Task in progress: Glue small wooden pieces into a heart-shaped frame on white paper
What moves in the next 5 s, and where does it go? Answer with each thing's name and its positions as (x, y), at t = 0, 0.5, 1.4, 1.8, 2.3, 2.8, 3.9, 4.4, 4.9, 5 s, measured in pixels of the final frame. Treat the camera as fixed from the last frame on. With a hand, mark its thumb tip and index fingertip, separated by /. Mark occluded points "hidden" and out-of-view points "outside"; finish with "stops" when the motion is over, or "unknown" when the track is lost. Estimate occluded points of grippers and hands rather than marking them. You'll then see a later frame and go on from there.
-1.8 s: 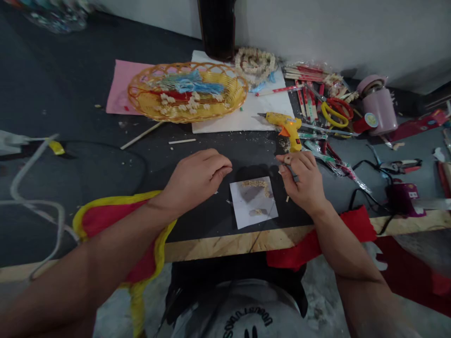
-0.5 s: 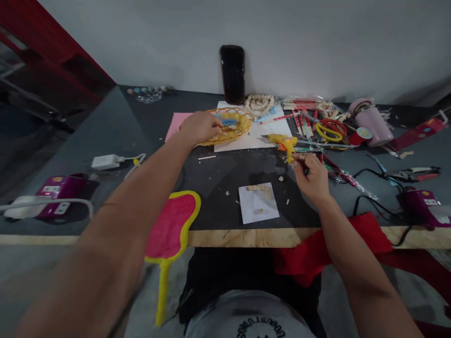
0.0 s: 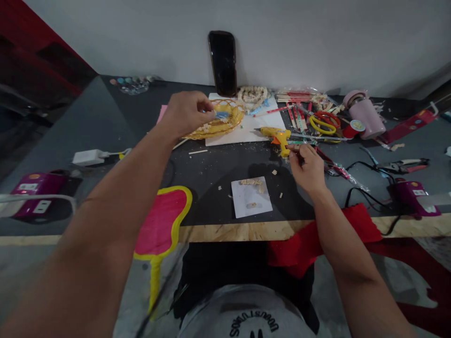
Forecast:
small wooden piece: hidden (227, 166) (237, 183) stops
left hand: (215, 114)/(211, 112) (228, 168)/(229, 165) (236, 184)/(238, 184) (238, 184)/(236, 186) (236, 187)/(237, 184) (236, 184)/(236, 184) stops
right hand: (293, 153)/(288, 155) (287, 154)/(288, 147) (283, 153)/(283, 144) (283, 155)/(281, 151) (285, 155)/(283, 152) (285, 156)/(281, 153) (258, 185)/(253, 174) (260, 193)/(256, 179) (253, 190)/(251, 179) (250, 186)/(248, 181)

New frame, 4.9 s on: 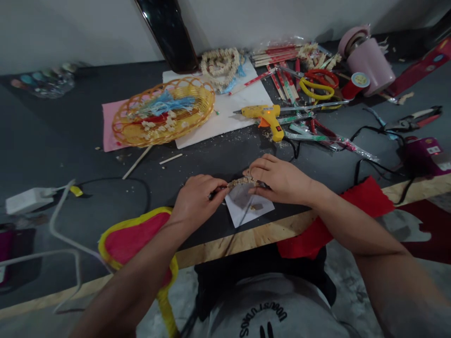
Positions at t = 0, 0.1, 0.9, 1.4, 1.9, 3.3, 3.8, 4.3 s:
right hand: (249, 192)/(244, 179) (245, 188)/(241, 182) (245, 184)/(242, 186) stops

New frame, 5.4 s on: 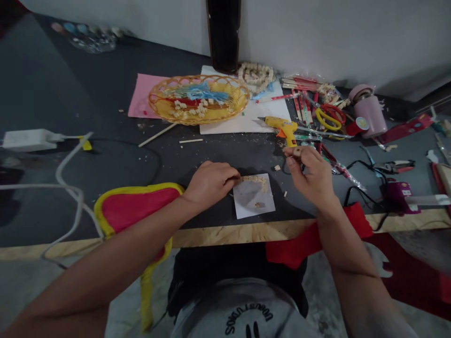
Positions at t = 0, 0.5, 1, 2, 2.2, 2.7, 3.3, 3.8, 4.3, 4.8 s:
yellow hot glue gun: (285, 128) (285, 128) (285, 128) (285, 128) (285, 128) (282, 127) (305, 129) (296, 161) (283, 169) (282, 171)
red felt cloth: (311, 241) (311, 241) (286, 250) (293, 250) stops
left hand: (233, 179)/(237, 182) (237, 179)/(237, 181) (237, 178)/(237, 181) (238, 178)/(238, 181) (238, 178)/(238, 181) (238, 179)/(237, 181) (238, 179)/(237, 182) (237, 181)/(237, 182) (236, 171)/(239, 172) (237, 170)/(239, 169)
right hand: (291, 159)/(284, 160) (289, 192)/(281, 190) (297, 270)/(282, 253) (321, 216)/(316, 204) (315, 170)/(313, 159) (280, 133)/(294, 127) (301, 138)/(308, 136) (297, 172)/(287, 171) (288, 181)/(278, 186) (286, 184)/(279, 194)

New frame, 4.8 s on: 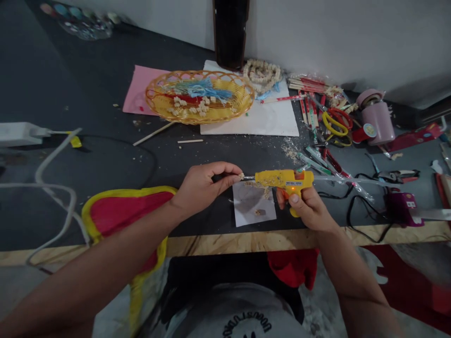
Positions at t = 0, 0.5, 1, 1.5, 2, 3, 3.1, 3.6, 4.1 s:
yellow hot glue gun: (288, 181) (288, 181) (288, 181) (299, 173) (292, 130) stops
left hand: (239, 176)/(241, 174) (239, 177)/(241, 175) (240, 177)/(241, 176) (238, 176)/(240, 175) (239, 183)/(238, 184) stops
right hand: (291, 196)/(282, 204) (291, 196)/(285, 205) (290, 195)/(286, 206) (306, 179)/(293, 183) unknown

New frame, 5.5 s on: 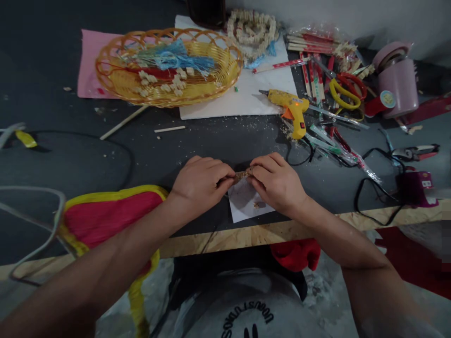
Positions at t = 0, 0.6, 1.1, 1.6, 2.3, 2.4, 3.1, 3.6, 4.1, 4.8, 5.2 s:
small wooden piece: hidden hidden hidden hidden hidden hidden hidden hidden hidden (200, 85) (159, 118)
left hand: (230, 178)/(231, 180) (230, 180)/(232, 177) (227, 183)/(232, 176) (217, 167)/(221, 159) (171, 136)/(175, 123) (157, 119)/(158, 99) (158, 85)/(154, 72) (158, 69)/(172, 69) (194, 80)/(189, 69) (197, 91)/(202, 78) (163, 131)/(152, 108)
right hand: (251, 175)/(249, 178) (251, 177)/(245, 171) (248, 180)/(243, 168) (293, 173)/(281, 169) (289, 162)/(286, 155) (293, 161)/(293, 158) (294, 165)/(303, 177) (288, 166)/(298, 178) (289, 166)/(300, 177) (288, 167)/(301, 179) (305, 162)/(312, 172)

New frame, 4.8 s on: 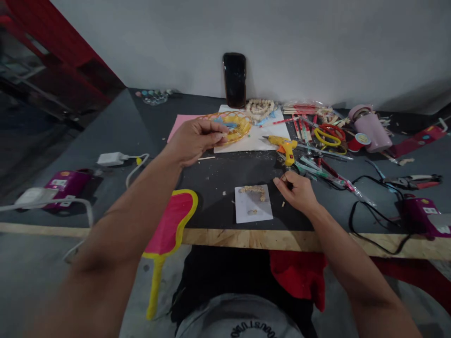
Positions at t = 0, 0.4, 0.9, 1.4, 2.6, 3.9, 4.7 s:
yellow hot glue gun: (285, 146) (285, 146) (285, 146) (286, 144) (281, 161) (286, 155) (286, 157)
small wooden piece: (225, 135) (205, 149) (211, 149) (234, 159) (233, 158) hidden hidden
left hand: (223, 138)/(226, 132) (206, 154)/(203, 145) (216, 157)/(214, 147) (238, 164)/(238, 157) (234, 160)/(235, 155) (221, 128)/(224, 130) (225, 142)/(225, 137)
right hand: (276, 180)/(287, 190) (286, 176)/(294, 184) (291, 160)/(296, 158) (288, 154)/(291, 158) (277, 172)/(276, 179) (278, 162)/(279, 167) (278, 166)/(276, 168)

